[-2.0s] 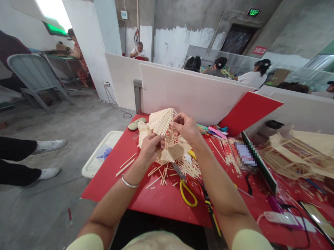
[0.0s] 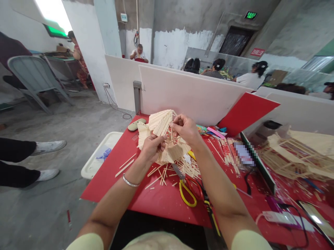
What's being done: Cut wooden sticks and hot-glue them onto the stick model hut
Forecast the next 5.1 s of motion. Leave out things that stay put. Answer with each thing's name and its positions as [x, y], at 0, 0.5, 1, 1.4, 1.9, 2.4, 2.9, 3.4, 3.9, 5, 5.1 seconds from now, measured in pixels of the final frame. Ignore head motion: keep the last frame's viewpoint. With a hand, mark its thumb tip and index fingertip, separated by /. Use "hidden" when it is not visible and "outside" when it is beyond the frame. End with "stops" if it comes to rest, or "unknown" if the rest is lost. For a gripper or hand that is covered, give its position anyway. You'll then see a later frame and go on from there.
left hand: [168, 136]/[164, 139] [168, 136]/[164, 138] [168, 136]/[164, 138] [166, 139]/[162, 141] [175, 183]/[174, 194] [179, 183]/[176, 194] [177, 187]/[181, 182] [176, 188]/[178, 183] [173, 187]/[177, 185] stops
right hand: [168, 123]/[175, 122] [167, 123]/[175, 123] [168, 123]/[175, 123] [174, 126]/[178, 123] [177, 184]/[173, 185] [182, 185]/[177, 181] [187, 188]/[185, 180] [185, 194]/[187, 181] [183, 194]/[184, 182] [183, 191]/[181, 186] [183, 192]/[181, 185]

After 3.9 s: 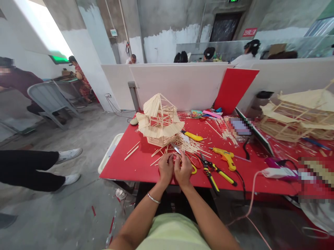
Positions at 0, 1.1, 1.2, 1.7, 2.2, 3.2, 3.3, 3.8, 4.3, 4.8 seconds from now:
left hand: [171, 156]/[175, 155] [172, 156]/[174, 156] [172, 156]/[174, 157] [174, 156]/[173, 158] [175, 158]/[176, 158] [159, 156]/[161, 155] [159, 155]/[161, 155] [161, 157]/[162, 156] [147, 156]/[149, 154] [158, 162]/[158, 163]
right hand: [178, 158]/[179, 149] [178, 156]/[177, 153] [179, 156]/[177, 153] [178, 157]/[178, 152] [179, 157]/[177, 152] [166, 159]/[168, 157] [166, 158]/[168, 159] [169, 159]/[170, 160] [172, 162]/[173, 163] [173, 163]/[174, 164]

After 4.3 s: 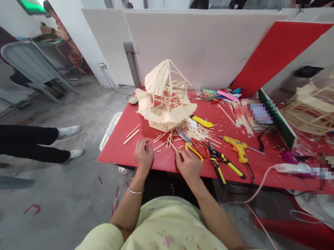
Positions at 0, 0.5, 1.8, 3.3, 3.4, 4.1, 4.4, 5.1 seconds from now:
left hand: [149, 144]/[151, 141] [161, 151]/[161, 151] [178, 140]/[179, 139] [156, 144]/[155, 144] [156, 147]/[155, 148] [155, 139]/[155, 140] [156, 138]/[156, 140] [178, 149]/[176, 153]
right hand: [178, 152]/[178, 153] [179, 153]/[179, 153] [186, 142]/[182, 143] [175, 148]/[177, 151] [175, 148]/[177, 151] [175, 149]/[177, 149] [175, 150]/[174, 149] [181, 146]/[178, 150]

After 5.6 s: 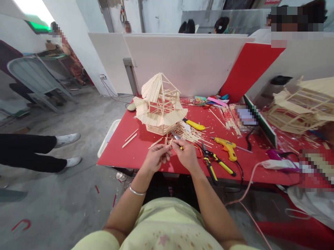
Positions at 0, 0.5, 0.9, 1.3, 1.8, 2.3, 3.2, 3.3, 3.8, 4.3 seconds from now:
thin wooden stick: [170, 144] [170, 145] [169, 145] [168, 145] [168, 145] [168, 145] [159, 99] [159, 95] [157, 91] [157, 93]
left hand: [170, 146]/[171, 149] [170, 148]/[170, 150] [171, 148]/[169, 149] [170, 148]/[168, 150] [169, 149]/[169, 152] [168, 149]/[167, 151] [159, 103]/[159, 105] [159, 100]/[158, 103] [157, 96]/[158, 98] [155, 96]/[158, 96]
right hand: [173, 143]/[169, 143] [173, 144]/[170, 145] [173, 145]/[170, 147] [172, 146]/[168, 146] [172, 146]/[169, 148] [171, 146]/[169, 148] [160, 95]/[162, 96] [161, 92]/[166, 91] [156, 86]/[163, 86] [156, 87]/[160, 85]

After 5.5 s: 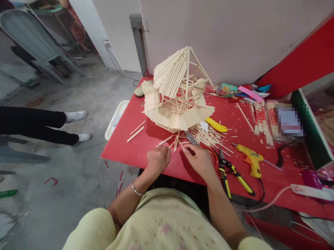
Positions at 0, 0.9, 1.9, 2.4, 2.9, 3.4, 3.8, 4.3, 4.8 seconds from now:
left hand: [170, 150]/[170, 151] [167, 148]/[167, 148] [195, 146]/[189, 148] [201, 149]/[196, 151] [198, 154]/[196, 156] [199, 156]/[197, 158] [198, 157]/[195, 159] [199, 151]/[198, 147] [205, 155]/[204, 154]
right hand: [185, 149]/[183, 148] [229, 144]/[229, 146] [213, 134]/[218, 136] [205, 141]/[204, 145] [201, 142]/[199, 144] [198, 148]/[197, 144] [200, 147]/[198, 148] [198, 151]/[194, 149] [209, 165]/[207, 158]

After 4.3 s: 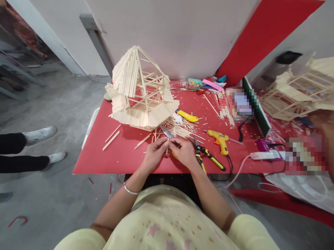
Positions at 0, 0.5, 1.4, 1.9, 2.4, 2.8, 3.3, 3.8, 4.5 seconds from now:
black and yellow cutting pliers: [202, 153] [202, 153] [187, 156] [181, 156] [185, 159] [187, 159] [195, 157] [208, 152] [216, 163]
short wooden stick: [169, 141] [175, 145] [173, 143] [169, 146] [174, 151] [176, 156] [178, 155] [168, 144] [159, 130]
left hand: [169, 143]/[170, 139] [175, 145]/[176, 145] [174, 145]/[173, 147] [171, 146]/[173, 147] [176, 150]/[173, 159] [177, 155]/[179, 159] [178, 153]/[179, 158] [171, 146]/[170, 147] [158, 136]/[160, 139]
right hand: [169, 143]/[167, 142] [181, 154]/[180, 147] [197, 172]/[198, 151] [188, 168]/[189, 147] [190, 170]/[189, 150] [193, 172]/[190, 151] [194, 167]/[189, 153] [206, 158]/[220, 150] [159, 127]/[157, 131]

